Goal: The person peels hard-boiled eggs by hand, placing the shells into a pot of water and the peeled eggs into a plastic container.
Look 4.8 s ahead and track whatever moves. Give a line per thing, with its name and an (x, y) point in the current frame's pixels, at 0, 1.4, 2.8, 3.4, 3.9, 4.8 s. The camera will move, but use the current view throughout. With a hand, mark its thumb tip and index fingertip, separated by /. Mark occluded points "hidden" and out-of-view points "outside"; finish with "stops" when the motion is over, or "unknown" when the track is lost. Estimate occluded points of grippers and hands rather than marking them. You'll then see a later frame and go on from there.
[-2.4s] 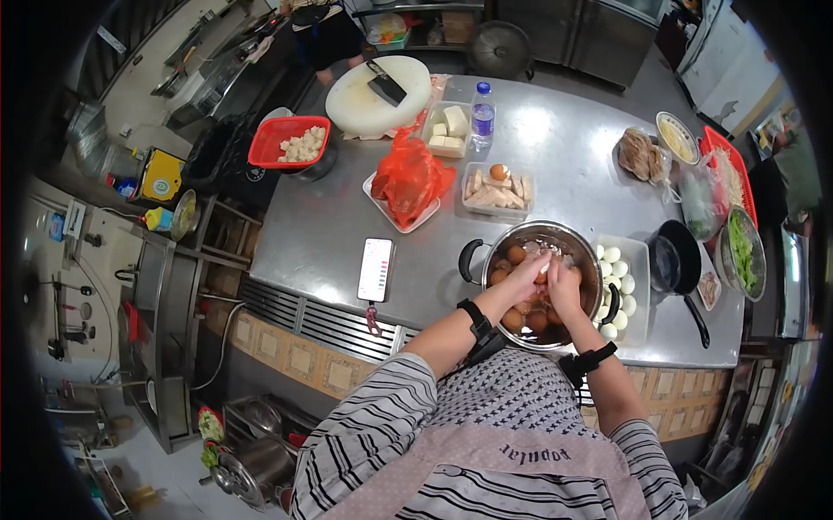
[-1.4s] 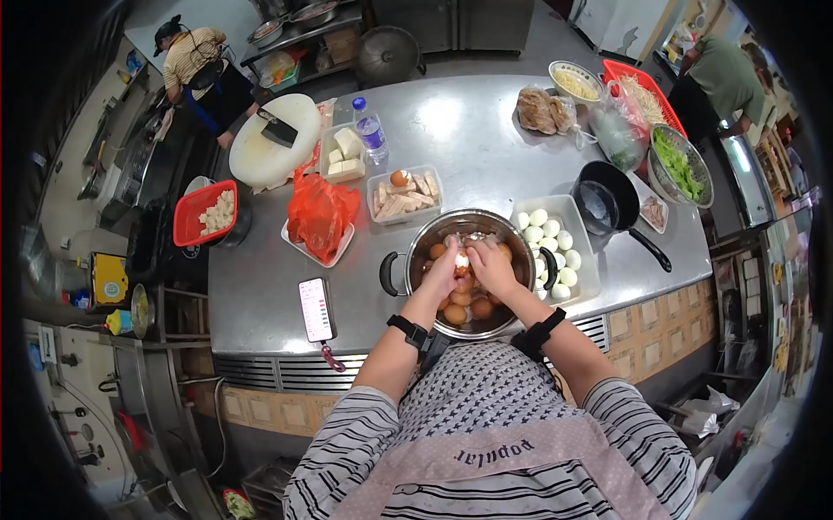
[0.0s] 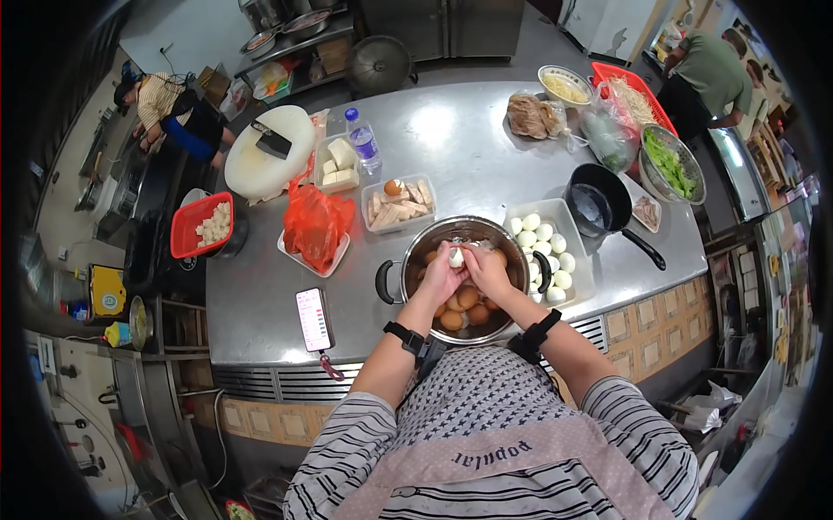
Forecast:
right hand: (464, 254)/(463, 246) (460, 262)/(463, 256) (482, 243)/(482, 248) (490, 241)/(490, 233) (460, 270)/(461, 253) (463, 258)/(464, 248)

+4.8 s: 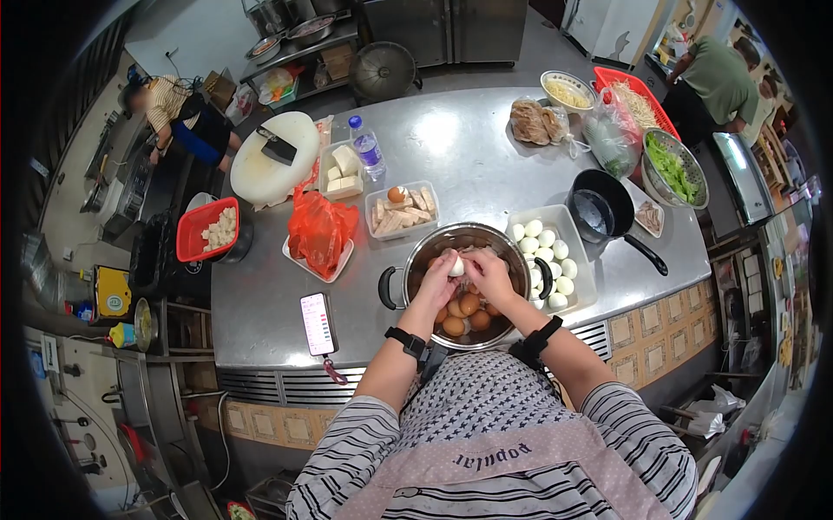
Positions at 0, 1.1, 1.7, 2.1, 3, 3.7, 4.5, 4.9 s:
hard-boiled egg: (456, 266) (458, 265) (459, 269) (456, 260) (455, 269) (429, 232) (416, 191) (416, 191)
left hand: (450, 252)/(457, 252) (471, 271)/(459, 254) (475, 278)/(467, 258) (452, 252)/(458, 248) (450, 255)/(458, 258) (440, 240)/(429, 220) (448, 307)/(446, 291) (454, 304)/(447, 285)
right hand: (465, 265)/(466, 255) (463, 267)/(465, 257) (468, 267)/(470, 262) (483, 259)/(485, 251) (470, 268)/(473, 265) (478, 280)/(483, 269) (482, 300)/(479, 283) (480, 300)/(479, 279)

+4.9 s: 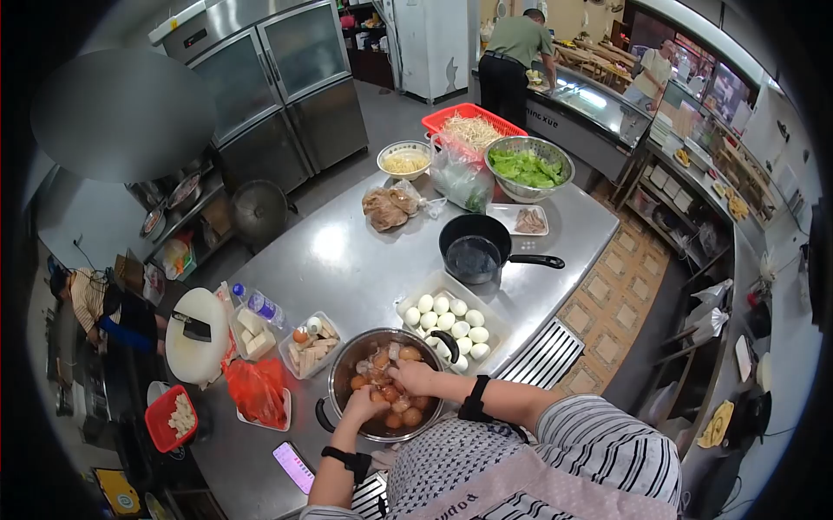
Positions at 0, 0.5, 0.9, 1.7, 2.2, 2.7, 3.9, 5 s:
hard-boiled egg: (376, 395) (360, 383) (365, 384) (373, 388) (371, 388) stops
left hand: (386, 404)/(374, 391) (353, 375)/(357, 368) (382, 388)/(372, 374) (382, 397)/(371, 381) (380, 395)/(370, 380) (383, 393)/(373, 378) (380, 391)/(365, 376) (385, 393)/(366, 375)
right hand: (405, 391)/(394, 374) (384, 382)/(377, 373) (370, 382)/(365, 377) (376, 387)/(375, 385) (373, 384)/(372, 381) (385, 373)/(383, 369) (372, 385)/(372, 382) (372, 382)/(371, 378)

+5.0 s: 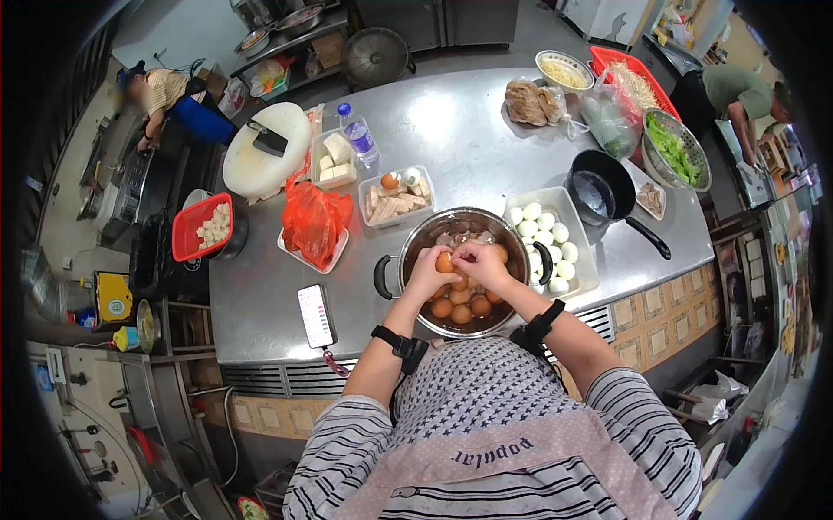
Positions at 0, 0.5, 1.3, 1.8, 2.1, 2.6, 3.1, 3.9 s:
left hand: (459, 279)/(448, 252) (461, 277)/(446, 251) (458, 274)/(447, 248) (458, 283)/(449, 256) (461, 280)/(454, 253) (460, 274)/(455, 248) (456, 275)/(450, 251) (442, 249)/(455, 245)
right hand: (455, 262)/(456, 257) (458, 260)/(460, 255) (459, 258)/(455, 254) (464, 264)/(465, 261) (459, 267)/(458, 259) (472, 254)/(477, 253) (459, 270)/(456, 263) (455, 263)/(450, 250)

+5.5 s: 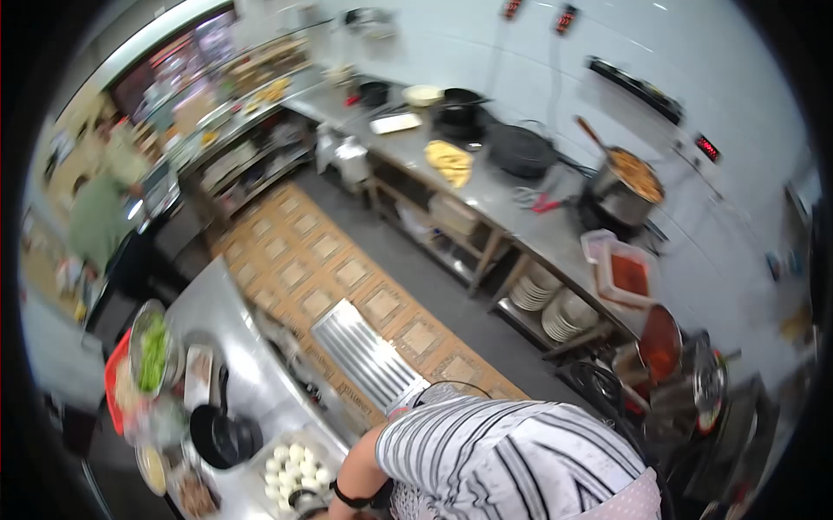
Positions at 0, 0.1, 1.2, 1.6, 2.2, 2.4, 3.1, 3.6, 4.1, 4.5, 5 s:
hard-boiled egg: hidden hidden outside outside outside outside outside (281, 488) hidden hidden hidden

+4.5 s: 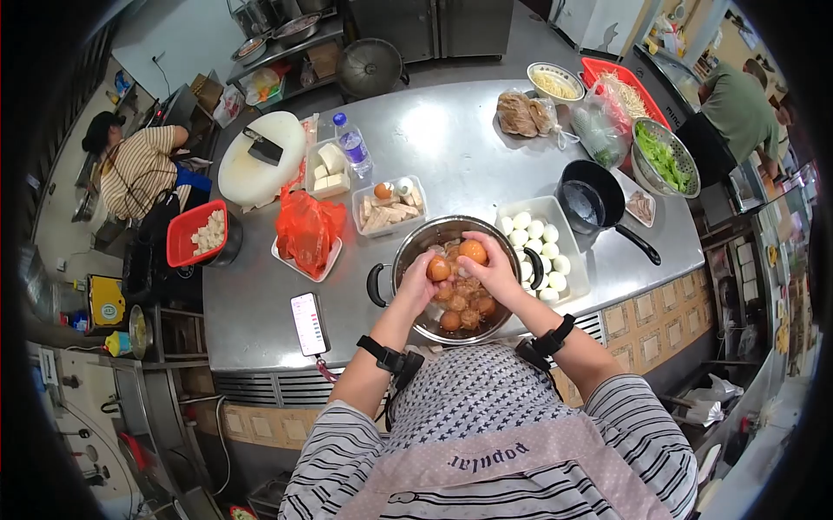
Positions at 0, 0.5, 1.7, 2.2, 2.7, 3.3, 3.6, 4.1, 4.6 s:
hard-boiled egg: (472, 252) (453, 292) (463, 242) (453, 251) (452, 257) (451, 302) hidden hidden hidden
left hand: (434, 252)/(444, 256) (424, 248)/(429, 248) (431, 241)/(441, 243) (434, 243)/(442, 242) (430, 251)/(438, 249) (443, 257)/(454, 264) (435, 258)/(445, 259) (429, 257)/(440, 260) (427, 259)/(437, 266)
right hand: (462, 263)/(465, 238) (453, 302)/(451, 271) (454, 253)/(462, 219) (454, 255)/(457, 225) (450, 261)/(449, 241) (455, 252)/(444, 260) (447, 267)/(442, 259) (443, 275)/(443, 270) (454, 269)/(453, 263)

